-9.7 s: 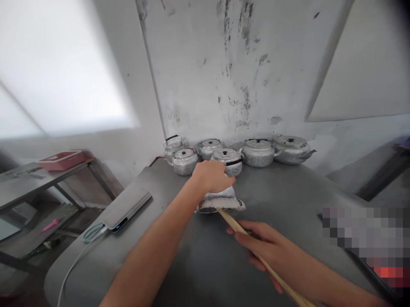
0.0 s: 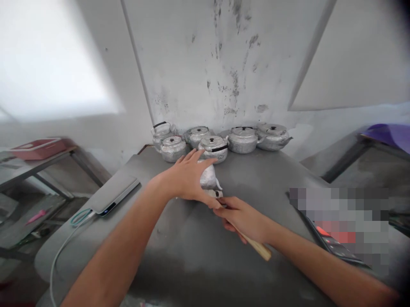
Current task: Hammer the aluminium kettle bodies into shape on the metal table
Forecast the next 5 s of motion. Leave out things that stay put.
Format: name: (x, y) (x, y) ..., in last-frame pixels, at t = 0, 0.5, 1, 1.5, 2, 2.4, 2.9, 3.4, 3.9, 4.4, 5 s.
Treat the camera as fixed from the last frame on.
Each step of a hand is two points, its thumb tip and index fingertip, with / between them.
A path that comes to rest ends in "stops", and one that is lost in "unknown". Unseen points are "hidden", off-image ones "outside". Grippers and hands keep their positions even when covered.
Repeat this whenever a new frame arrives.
wooden-handled hammer: (238, 229) (230, 219) (237, 227) (239, 231) stops
left hand: (218, 200)/(218, 160) (219, 167)/(210, 155) (222, 171)/(212, 157) (220, 169)/(211, 162) stops
right hand: (215, 210)/(215, 214) (214, 208)/(212, 213) (216, 205)/(216, 217) (216, 205)/(218, 219) (216, 206)/(217, 219) (214, 205)/(217, 219) (216, 207)/(221, 221) (217, 206)/(220, 220) (217, 209)/(220, 224) (216, 207)/(221, 221) (215, 206)/(218, 220)

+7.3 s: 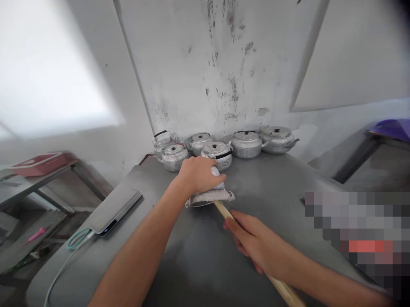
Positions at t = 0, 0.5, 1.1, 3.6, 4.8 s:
wooden-handled hammer: (254, 252) (255, 250) (253, 246) (223, 257) (223, 257)

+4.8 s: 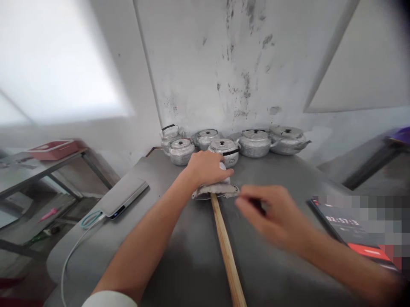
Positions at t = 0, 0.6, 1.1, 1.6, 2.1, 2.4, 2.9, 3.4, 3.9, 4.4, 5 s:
wooden-handled hammer: (225, 247) (229, 251) (254, 242) (263, 238) (267, 247) (269, 250) (268, 247) (259, 242) (256, 241) (258, 247) (257, 247)
silver power bank with cable: (124, 197) (124, 197) (124, 197) (124, 197) (127, 201) (124, 207) (117, 212) stops
left hand: (233, 171)/(222, 165) (234, 178)/(232, 165) (230, 173)/(233, 164) (213, 156)/(215, 155) (147, 182)/(146, 179) (145, 186)/(145, 184) (174, 177)/(173, 163) (230, 167)/(227, 162) (230, 167)/(225, 163) (230, 168)/(223, 164) (231, 168)/(222, 166)
right hand: (227, 208)/(243, 223) (220, 222)/(228, 230) (224, 211)/(221, 209) (227, 202)/(231, 210) (228, 208)/(233, 220) (225, 205)/(231, 219) (226, 200)/(227, 214) (230, 208)/(225, 210) (233, 219)/(223, 204) (230, 216)/(231, 224) (233, 213)/(229, 224)

